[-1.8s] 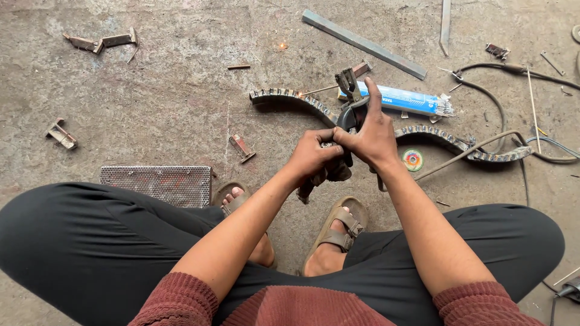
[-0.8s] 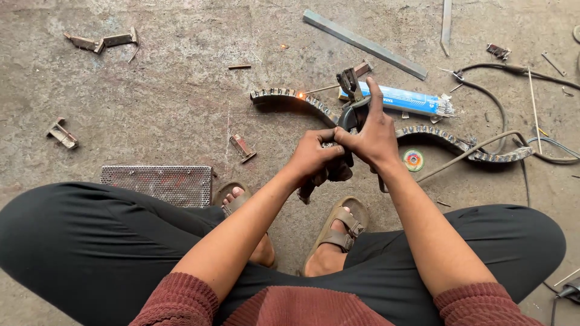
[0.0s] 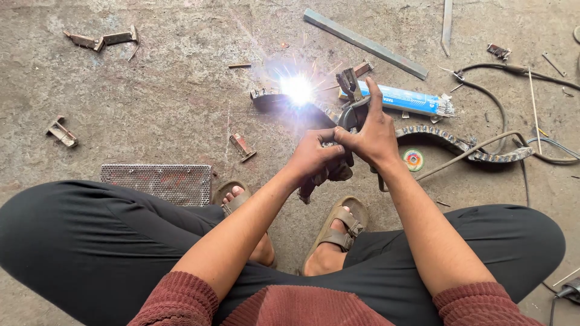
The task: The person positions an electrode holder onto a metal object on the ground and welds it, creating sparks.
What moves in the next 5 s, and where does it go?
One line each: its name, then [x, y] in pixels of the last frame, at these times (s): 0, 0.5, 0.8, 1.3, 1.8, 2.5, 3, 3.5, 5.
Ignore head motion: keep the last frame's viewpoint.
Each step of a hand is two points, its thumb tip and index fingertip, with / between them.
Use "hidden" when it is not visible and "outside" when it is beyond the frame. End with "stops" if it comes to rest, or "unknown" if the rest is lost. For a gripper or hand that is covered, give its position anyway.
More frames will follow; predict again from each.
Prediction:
right hand: [335, 130]/[370, 75] [337, 131]/[372, 76] [335, 131]/[371, 76] [329, 128]/[374, 78] [327, 129]/[367, 77] stops

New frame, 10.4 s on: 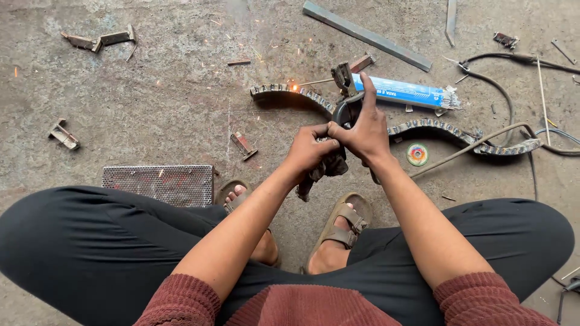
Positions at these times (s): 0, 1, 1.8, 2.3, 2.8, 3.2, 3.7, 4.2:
black welding electrode holder with rod: [341, 113] [343, 114] [339, 114] [341, 116] [352, 97] [340, 110] [322, 124] [335, 133]
left hand: [336, 144]/[341, 137] [337, 144]/[342, 137] [328, 144]/[328, 134] [328, 145]/[327, 135] [342, 131]/[341, 126] [331, 144]/[325, 138] [321, 158]/[316, 149] [323, 160]/[318, 149]
right hand: [329, 125]/[366, 71] [330, 126]/[367, 72] [322, 126]/[361, 69] [325, 128]/[365, 79] [332, 108]/[384, 51] [319, 120]/[364, 67] [301, 133]/[340, 81] [316, 144]/[347, 90]

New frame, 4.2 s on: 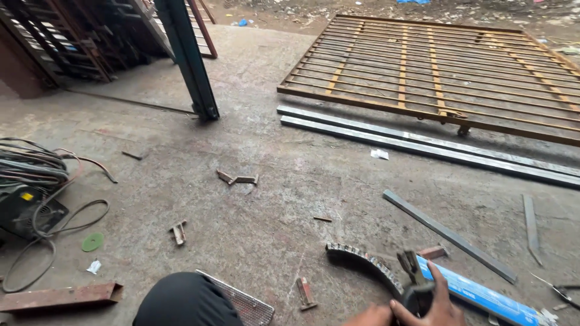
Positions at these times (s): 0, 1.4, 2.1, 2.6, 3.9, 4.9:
black welding electrode holder with rod: [416, 298] [411, 277] [427, 291] [417, 281] stops
left hand: [398, 324]/[394, 310] [407, 314]/[402, 299] outside/[417, 307] [415, 315]/[409, 300] stops
right hand: [393, 301]/[433, 260] [392, 278]/[426, 245] [410, 290]/[447, 257] [402, 282]/[436, 249] stops

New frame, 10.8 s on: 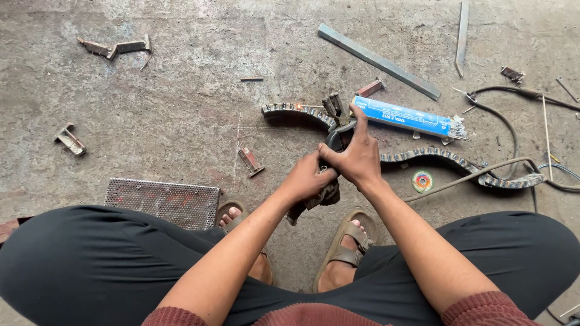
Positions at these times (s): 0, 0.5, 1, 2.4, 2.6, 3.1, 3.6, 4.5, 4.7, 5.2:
left hand: [334, 173]/[326, 159] [334, 173]/[326, 161] [334, 173]/[326, 155] [334, 173]/[326, 158] [335, 172]/[329, 159] [334, 175]/[324, 159] [332, 173]/[326, 155] [334, 178]/[329, 161] [328, 174]/[323, 155] [323, 178]/[322, 160]
right hand: [322, 147]/[352, 103] [321, 148]/[351, 104] [320, 147]/[352, 103] [320, 148]/[350, 105] [320, 148]/[353, 103] [321, 148]/[352, 104] [321, 149]/[358, 103] [318, 158]/[352, 111] [318, 151]/[353, 109] [318, 153]/[350, 113]

